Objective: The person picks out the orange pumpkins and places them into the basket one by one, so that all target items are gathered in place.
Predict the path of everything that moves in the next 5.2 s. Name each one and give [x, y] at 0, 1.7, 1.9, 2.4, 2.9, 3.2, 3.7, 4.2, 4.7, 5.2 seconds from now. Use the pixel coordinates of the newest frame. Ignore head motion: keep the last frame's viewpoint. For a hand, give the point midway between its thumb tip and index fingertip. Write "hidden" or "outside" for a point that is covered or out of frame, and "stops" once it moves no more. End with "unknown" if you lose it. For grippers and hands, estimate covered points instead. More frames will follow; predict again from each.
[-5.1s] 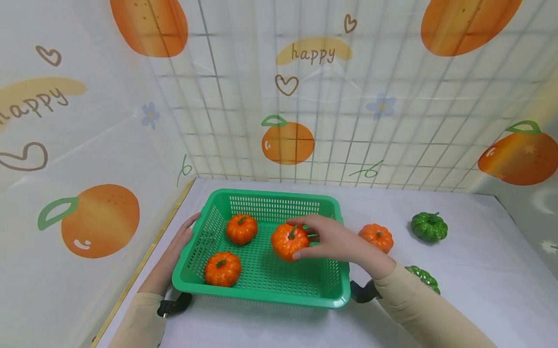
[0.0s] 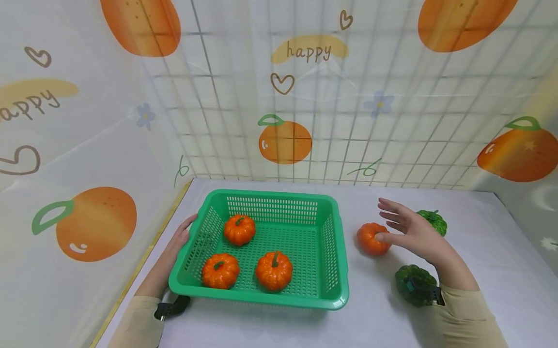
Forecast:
small orange pumpkin: [373, 239] [373, 238] [373, 236] [375, 232] [377, 227] [373, 220] [354, 210] [332, 210] [311, 218] [299, 226]
right hand: [373, 217] [368, 233] [368, 233] [370, 228] [372, 222] [368, 216] [349, 207] [328, 207] [306, 215] [293, 222]

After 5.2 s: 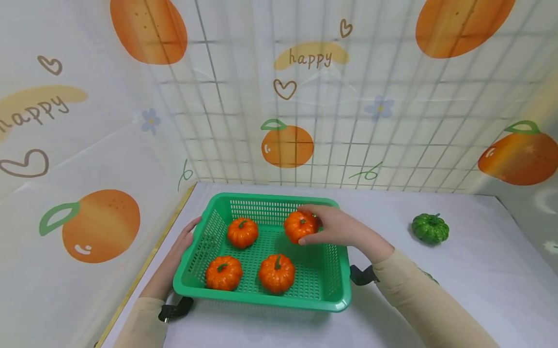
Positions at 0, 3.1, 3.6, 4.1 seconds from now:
small orange pumpkin: [302, 227] [286, 240] stops
right hand: [296, 224] [282, 236] [282, 234] unknown

